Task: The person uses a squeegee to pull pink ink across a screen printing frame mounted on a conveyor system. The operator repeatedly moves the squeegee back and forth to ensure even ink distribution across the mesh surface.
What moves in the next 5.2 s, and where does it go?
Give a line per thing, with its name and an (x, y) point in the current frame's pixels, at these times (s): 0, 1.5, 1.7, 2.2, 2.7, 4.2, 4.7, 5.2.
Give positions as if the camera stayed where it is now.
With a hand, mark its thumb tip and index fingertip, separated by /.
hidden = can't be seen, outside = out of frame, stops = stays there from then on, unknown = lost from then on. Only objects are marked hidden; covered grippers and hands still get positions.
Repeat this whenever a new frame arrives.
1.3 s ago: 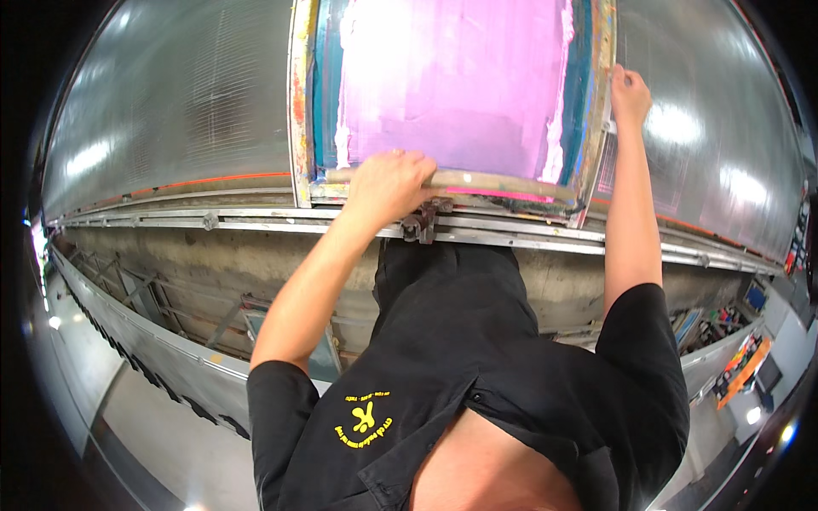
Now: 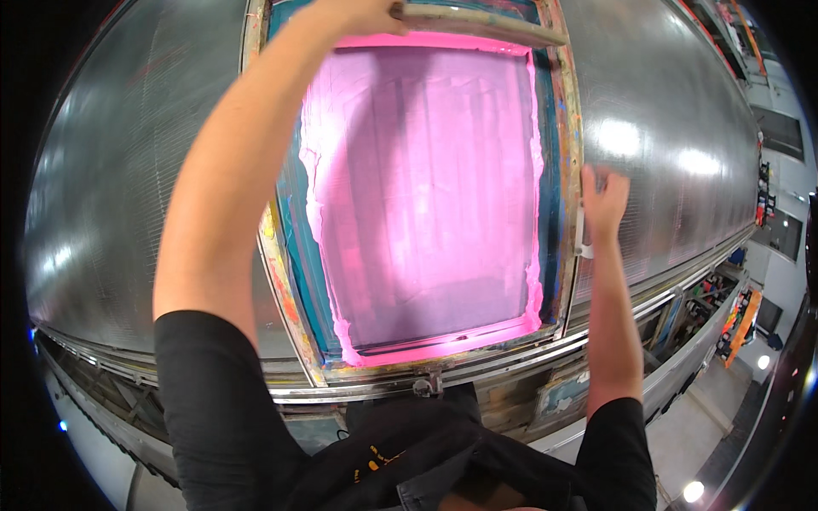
wooden squeegee: (441, 22) (445, 350) (441, 345) (452, 362) (456, 363) (444, 364) (446, 355) (444, 363)
screen printing frame with pink mesh: (422, 185) (437, 255) (437, 255) (437, 255) (437, 255) (437, 255) (425, 232) (437, 257)
left hand: (396, 32)/(382, 16) (393, 368)/(366, 349) (396, 366)/(365, 346) (426, 375)/(440, 358) (426, 382)/(440, 363) (428, 378)/(438, 358) (432, 365)/(436, 354) (423, 373)/(434, 358)
right hand: (583, 171)/(598, 173) (515, 340)/(512, 331) (514, 334)/(513, 328) (464, 392)/(461, 374) (436, 378)/(431, 376) (596, 270)/(593, 260) (584, 160)/(584, 155) (593, 171)/(589, 167)

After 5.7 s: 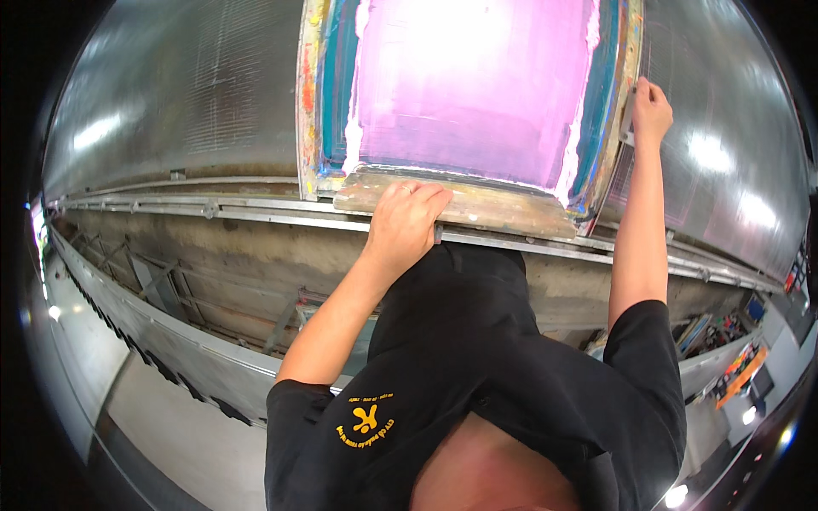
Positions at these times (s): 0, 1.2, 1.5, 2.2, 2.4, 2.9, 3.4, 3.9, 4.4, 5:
wooden squeegee: (456, 206) outside outside outside outside (469, 121) (456, 184) (457, 172) (463, 175) (463, 181)
screen printing frame with pink mesh: (473, 77) (475, 33) (476, 37) stops
left hand: (427, 211)/(449, 192) outside outside outside outside (399, 126)/(382, 108) (372, 186)/(370, 161) (387, 180)/(364, 159) (437, 185)/(437, 168) (447, 190)/(438, 177)
right hand: (642, 78)/(641, 81) (624, 83)/(629, 92) (626, 87)/(629, 98) outside outside (558, 147)/(561, 135) (537, 212)/(537, 199) (529, 188)/(527, 184) (468, 229)/(475, 222) (447, 218)/(452, 220)

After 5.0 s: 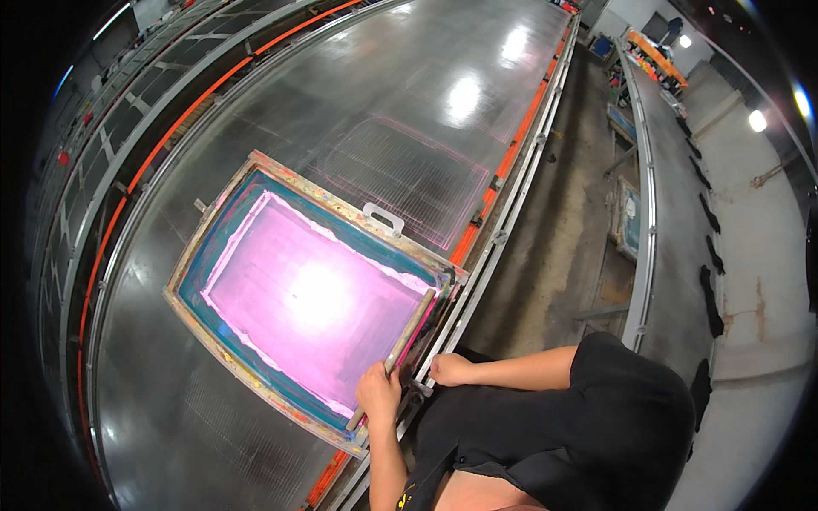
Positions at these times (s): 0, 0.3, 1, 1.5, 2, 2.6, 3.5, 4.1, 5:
wooden squeegee: (394, 359) (396, 358) (391, 357) (392, 358) (395, 361) (401, 363) (393, 356) (379, 337) (253, 226)
screen printing frame with pink mesh: (311, 300) (311, 300) (311, 300) (311, 300) (311, 300) (303, 307) (314, 295) (333, 297) (326, 285)
left hand: (395, 371)/(385, 373) (396, 371)/(386, 373) (394, 370)/(384, 373) (395, 374)/(385, 376) (399, 370)/(390, 373) (405, 373)/(397, 367) (400, 369)/(396, 360) (384, 342)/(360, 347) (256, 231)/(239, 233)
right hand: (427, 376)/(434, 372) (425, 388)/(426, 389) (427, 391)/(429, 389) (430, 396)/(430, 391) (436, 389)/(440, 388) (381, 203)/(383, 194) (388, 196)/(386, 191) (383, 194)/(382, 186) (395, 202)/(395, 192)

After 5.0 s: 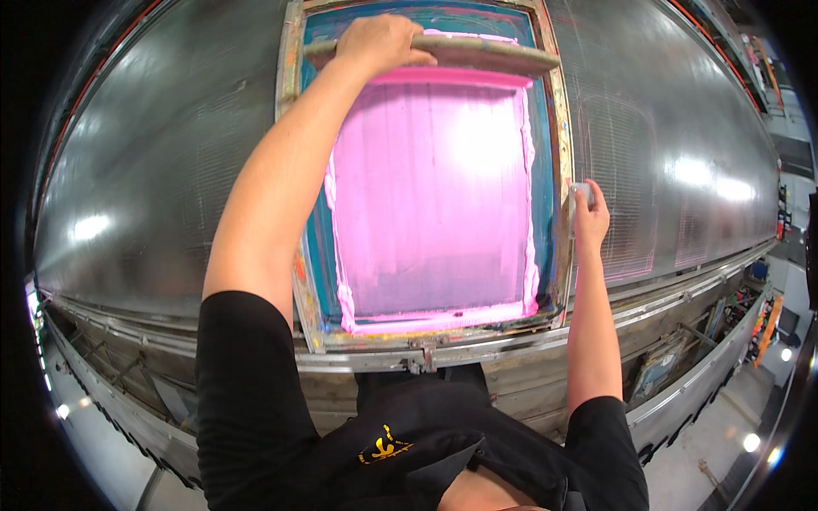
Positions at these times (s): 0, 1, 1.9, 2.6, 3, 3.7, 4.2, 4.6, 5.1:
wooden squeegee: (435, 54) (432, 66) (442, 322) (447, 327) stops
left hand: (434, 63)/(407, 42) (369, 78)/(344, 66) (383, 336)/(366, 315) (415, 340)/(422, 321) (423, 344)/(429, 325) (430, 343)/(429, 331) stops
right hand: (580, 192)/(587, 181) (515, 75)/(522, 69) (525, 318)/(518, 311) (473, 368)/(475, 354) (435, 351)/(430, 351) (436, 357)/(435, 362) (435, 362)/(435, 365) (434, 361)/(437, 364) (435, 359)/(436, 359)

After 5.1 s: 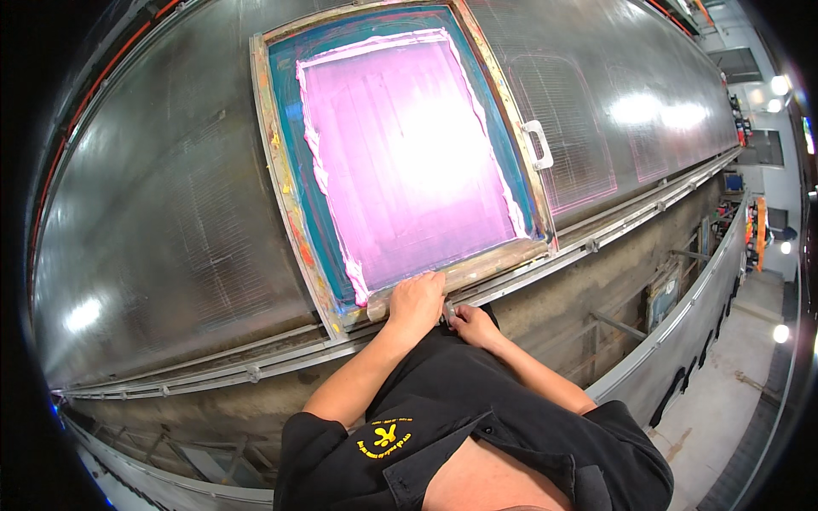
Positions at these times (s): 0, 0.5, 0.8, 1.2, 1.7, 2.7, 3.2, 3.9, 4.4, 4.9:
wooden squeegee: (458, 275) (460, 277) (460, 277) (459, 277) (457, 274) (462, 284) (469, 280) (445, 236) (384, 22) (382, 22)
screen printing frame with pink mesh: (403, 156) (403, 156) (403, 156) (403, 156) (403, 156) (421, 146) (413, 142) (402, 142) (408, 152) (408, 147)
left hand: (443, 295)/(438, 283) (444, 299)/(440, 284) (444, 299)/(439, 284) (443, 299)/(438, 289) (441, 296)/(437, 286) (443, 303)/(445, 286) (460, 295)/(449, 288) (446, 251)/(413, 237) (382, 27)/(369, 16) (325, 45)/(304, 43)
right hand: (451, 319)/(452, 319) (452, 322)/(454, 322) (453, 321)/(455, 322) (453, 321)/(454, 321) (457, 324)/(456, 318) (552, 108)/(545, 111) (549, 121)/(546, 118) (532, 126)/(539, 118) (546, 137)/(551, 130) (460, 13)/outside

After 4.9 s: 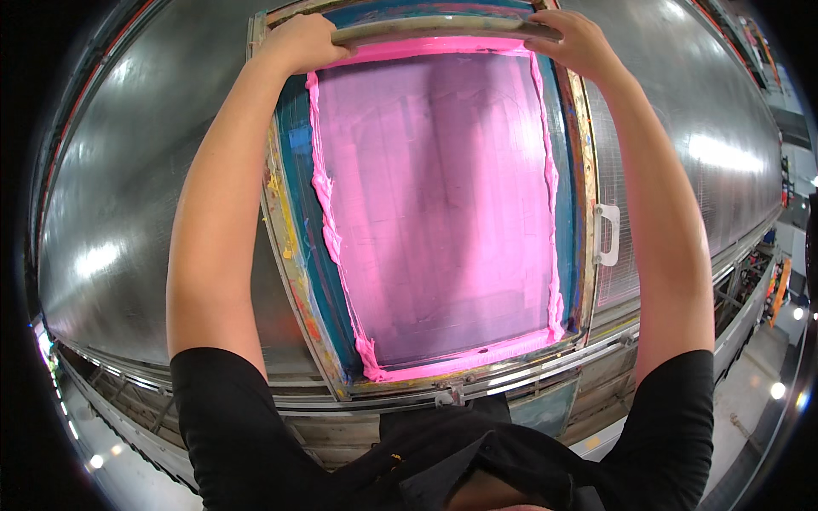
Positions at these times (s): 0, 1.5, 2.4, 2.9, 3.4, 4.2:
wooden squeegee: (431, 31) (475, 370) (482, 351) (495, 363) (483, 355) (483, 364)
screen printing frame with pink mesh: (435, 198) (435, 198) (435, 198) (435, 198) (435, 198) (446, 211)
left hand: (351, 54)/(324, 47) (409, 382)/(384, 362) (423, 371)/(429, 349) (419, 390)/(425, 367) (420, 381)/(431, 362) (431, 385)/(433, 363)
right hand: (534, 35)/(539, 15) (547, 374)/(566, 358) (451, 363)/(452, 362) (449, 388)/(449, 383) (470, 413)/(466, 404) (623, 170)/(615, 171)

